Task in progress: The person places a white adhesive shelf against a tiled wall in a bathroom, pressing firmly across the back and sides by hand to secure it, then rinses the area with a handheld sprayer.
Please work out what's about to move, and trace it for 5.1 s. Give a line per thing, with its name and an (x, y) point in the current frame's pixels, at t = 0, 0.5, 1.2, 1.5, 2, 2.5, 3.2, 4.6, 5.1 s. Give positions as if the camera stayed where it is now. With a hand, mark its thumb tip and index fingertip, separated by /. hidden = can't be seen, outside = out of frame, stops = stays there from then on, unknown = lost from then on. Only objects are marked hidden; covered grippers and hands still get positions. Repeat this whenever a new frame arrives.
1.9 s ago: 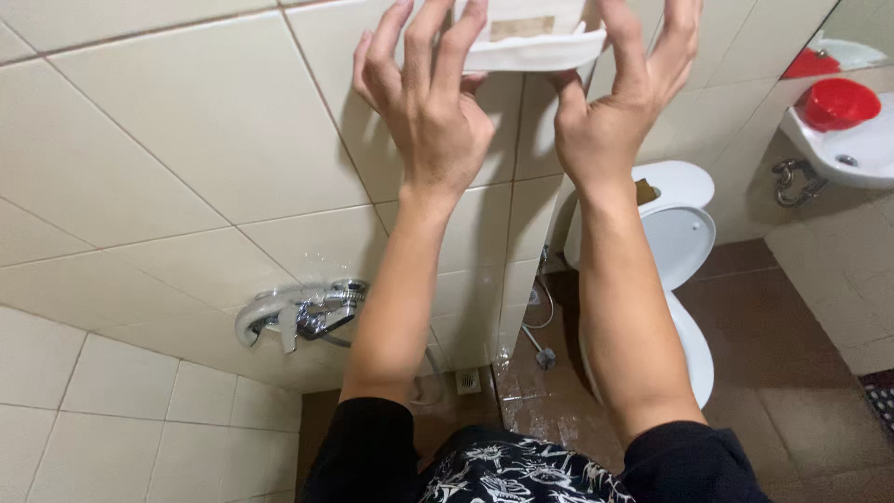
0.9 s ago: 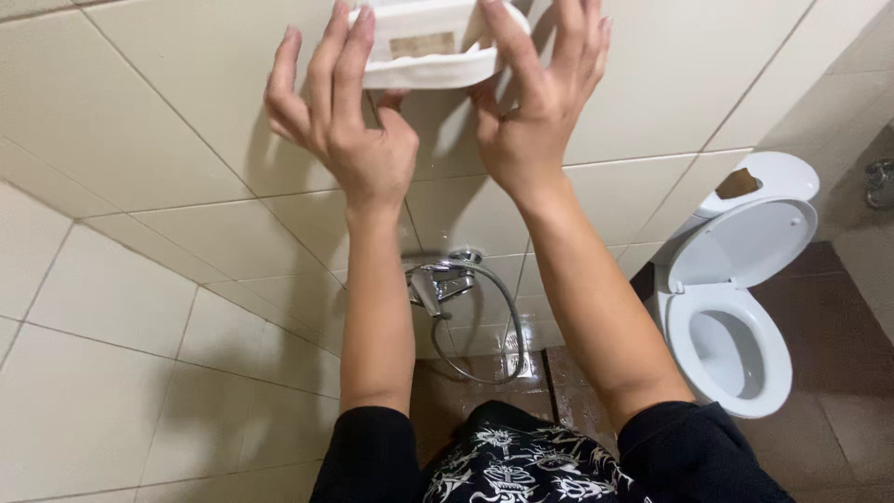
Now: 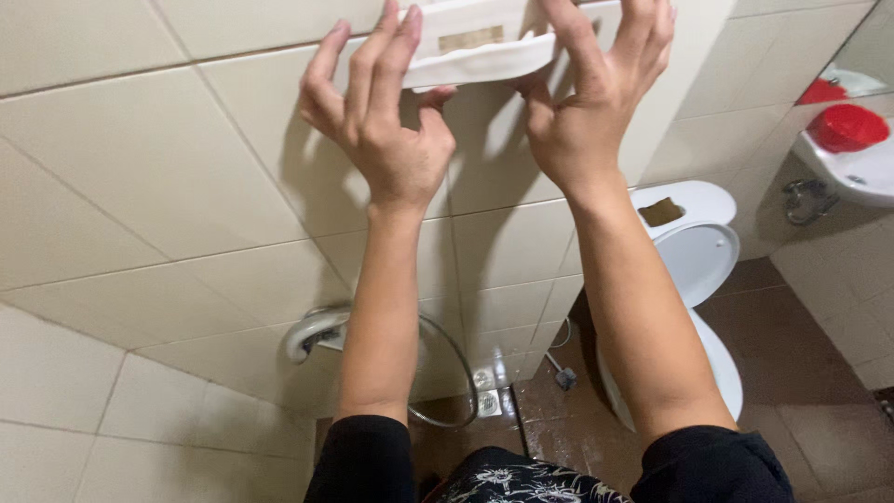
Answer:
white scrub brush: (475, 39) outside (694, 36) (590, 64) (410, 110) (333, 139) (415, 126) (649, 48) (515, 77)
left hand: (435, 81)/(416, 19) (628, 30)/outside (628, 55)/outside (523, 91)/(563, 35) (361, 143)/(362, 89) (298, 181)/(284, 130) (394, 146)/(352, 125) (622, 68)/(607, 28) (490, 98)/(460, 74)
right hand: (523, 79)/(546, 1) (708, 42)/outside (685, 70)/(758, 9) (607, 96)/(648, 31) (451, 143)/(459, 78) (355, 169)/(380, 122) (434, 156)/(477, 99) (648, 91)/(718, 43) (517, 121)/(584, 62)

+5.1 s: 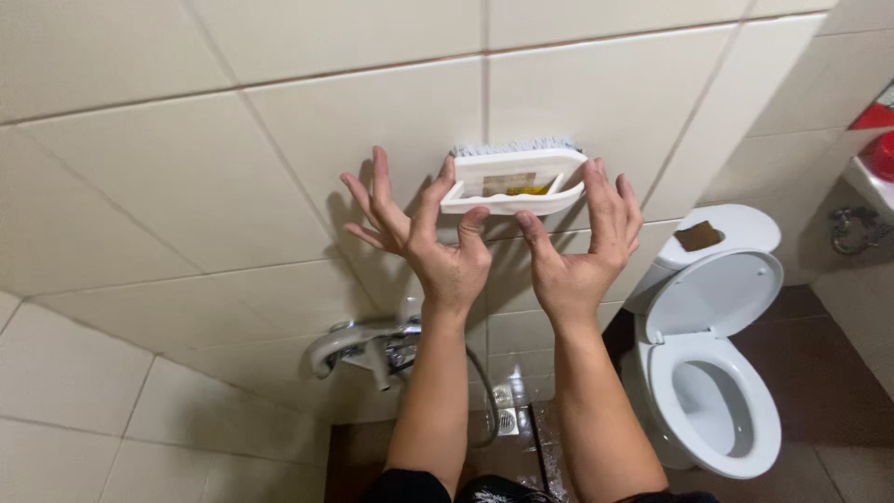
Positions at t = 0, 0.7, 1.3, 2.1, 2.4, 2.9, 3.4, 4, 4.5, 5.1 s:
white scrub brush: (514, 177) (285, 246) (344, 232) (639, 181) (583, 193) (407, 222) (328, 249) (420, 239) (581, 213) (618, 216)
left hand: (486, 201)/(458, 170) (255, 271)/(240, 249) (318, 261)/(301, 242) (612, 202)/(585, 173) (556, 209)/(533, 183) (373, 243)/(357, 217) (297, 275)/(281, 255) (391, 268)/(373, 252) (555, 237)/(527, 217) (596, 228)/(573, 200)
right hand: (516, 216)/(587, 167) (293, 277)/(330, 228) (354, 264)/(396, 213) (632, 216)/(710, 166) (581, 229)/(652, 179) (413, 255)/(466, 202) (334, 280)/(374, 219) (422, 276)/(473, 214) (577, 249)/(648, 189) (607, 246)/(677, 205)

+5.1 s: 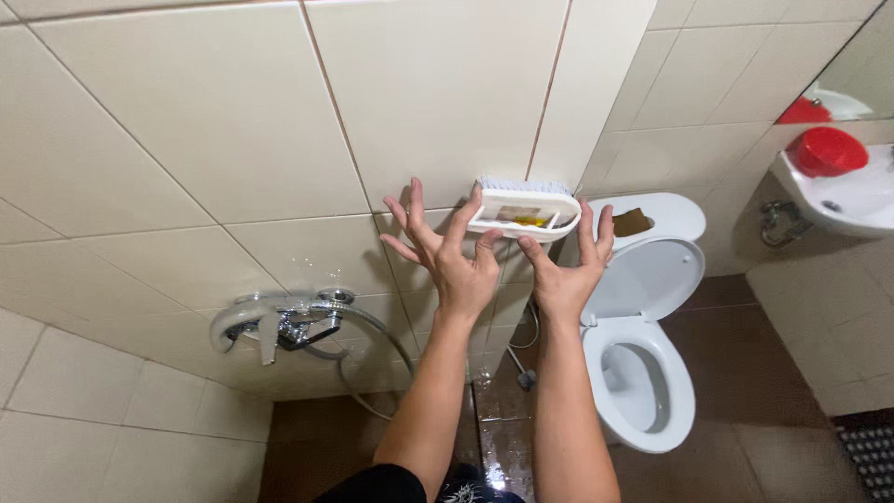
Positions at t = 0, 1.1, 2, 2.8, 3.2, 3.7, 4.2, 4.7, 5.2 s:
white scrub brush: (522, 211) (260, 252) (403, 228) (556, 200) (473, 199) (273, 229) (165, 252) (286, 206) (505, 188)
left hand: (498, 224)/(479, 196) (228, 280)/(216, 256) (368, 258)/(352, 229) (536, 217)/(518, 181) (442, 220)/(422, 183) (226, 265)/(214, 223) (130, 291)/(121, 261) (236, 253)/(230, 205) (462, 220)/(441, 178)
right hand: (516, 239)/(579, 201) (267, 282)/(308, 222) (403, 260)/(463, 200) (548, 228)/(612, 195) (466, 228)/(537, 188) (273, 262)/(336, 202) (172, 284)/(205, 213) (298, 241)/(357, 169) (504, 218)/(586, 157)

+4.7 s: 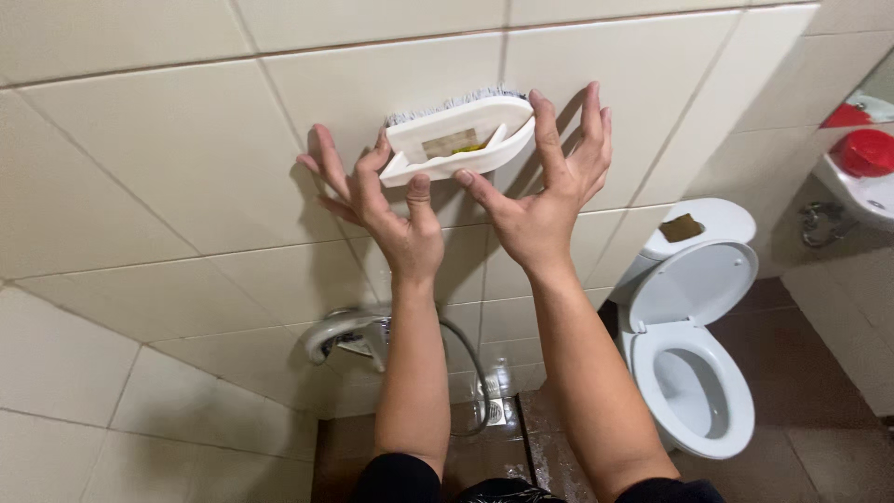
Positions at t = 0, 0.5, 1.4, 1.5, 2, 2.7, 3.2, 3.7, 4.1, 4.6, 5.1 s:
white scrub brush: (457, 138) (652, 123) (645, 118) (602, 118) (407, 124) (285, 168) (419, 115) (629, 51) (730, 58) (725, 38) (529, 37)
left hand: (418, 178)/(393, 145) (626, 145)/(590, 116) (626, 127)/(604, 90) (583, 127)/(558, 90) (367, 156)/(339, 114) (248, 206)/(225, 170) (378, 152)/(348, 115) (597, 86)/(553, 45) (716, 74)/(682, 33) (709, 42)/(673, 1) (492, 64)/(452, 16)
right hand: (457, 178)/(532, 97) (639, 160)/(727, 92) (634, 151)/(708, 114) (598, 149)/(675, 108) (407, 159)/(484, 92) (294, 202)/(343, 123) (419, 155)/(491, 69) (617, 95)/(719, 15) (716, 95)/(794, 47) (711, 74)/(794, 33) (522, 76)/(622, 1)

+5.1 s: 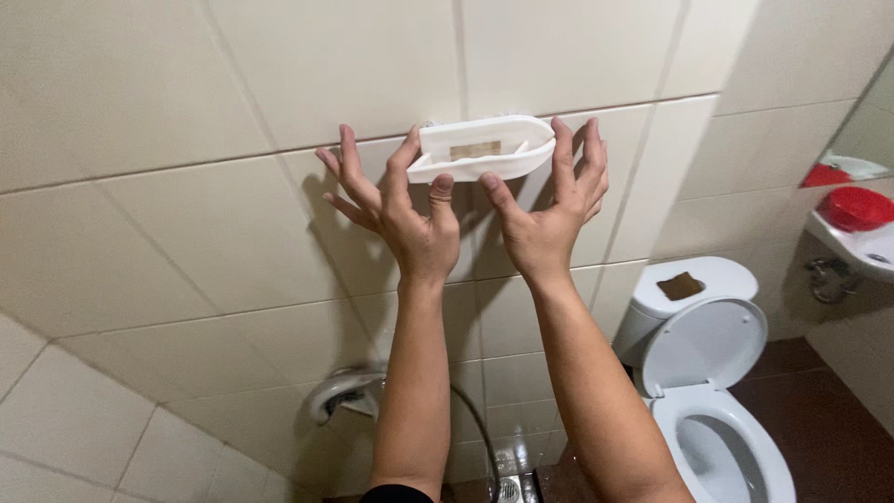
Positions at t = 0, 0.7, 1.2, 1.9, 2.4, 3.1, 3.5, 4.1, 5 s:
white scrub brush: (481, 149) (300, 179) (459, 143) (705, 127) (679, 192) (505, 260) (403, 296) (399, 298) (600, 254)
left hand: (447, 173)/(420, 136) (260, 215)/(235, 175) (415, 180)/(386, 134) (686, 145)/(650, 116) (670, 203)/(642, 178) (480, 279)/(460, 255) (375, 316)/(358, 298) (378, 325)/(357, 309) (582, 273)/(553, 254)
right hand: (479, 177)/(554, 119) (308, 206)/(356, 130) (463, 174)/(530, 102) (698, 158)/(761, 112) (671, 223)/(720, 190) (504, 290)/(553, 247) (404, 324)/(449, 276) (396, 325)/(442, 270) (599, 283)/(649, 239)

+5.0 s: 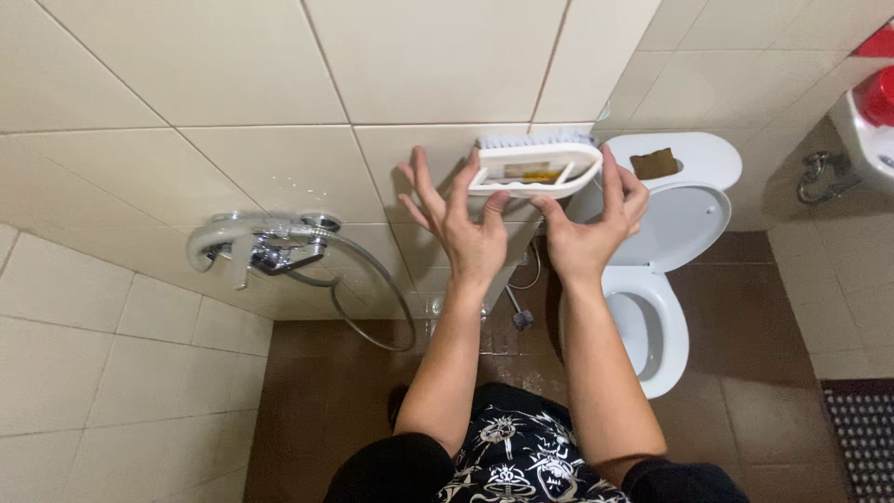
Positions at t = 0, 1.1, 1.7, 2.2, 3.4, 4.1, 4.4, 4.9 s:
white scrub brush: (535, 165) (364, 207) (222, 251) (231, 247) (473, 230) (485, 220) (406, 217) (352, 216)
left hand: (505, 188)/(477, 157) (339, 226)/(311, 197) (193, 269)/(173, 249) (214, 267)/(189, 249) (450, 255)/(434, 226) (459, 242)/(443, 214) (385, 241)/(366, 213) (340, 238)/(311, 211)
right hand: (527, 198)/(601, 152) (369, 237)/(417, 201) (233, 276)/(275, 246) (238, 279)/(282, 254) (473, 252)/(514, 217) (487, 245)/(530, 210) (409, 243)/(448, 209) (356, 244)/(390, 208)

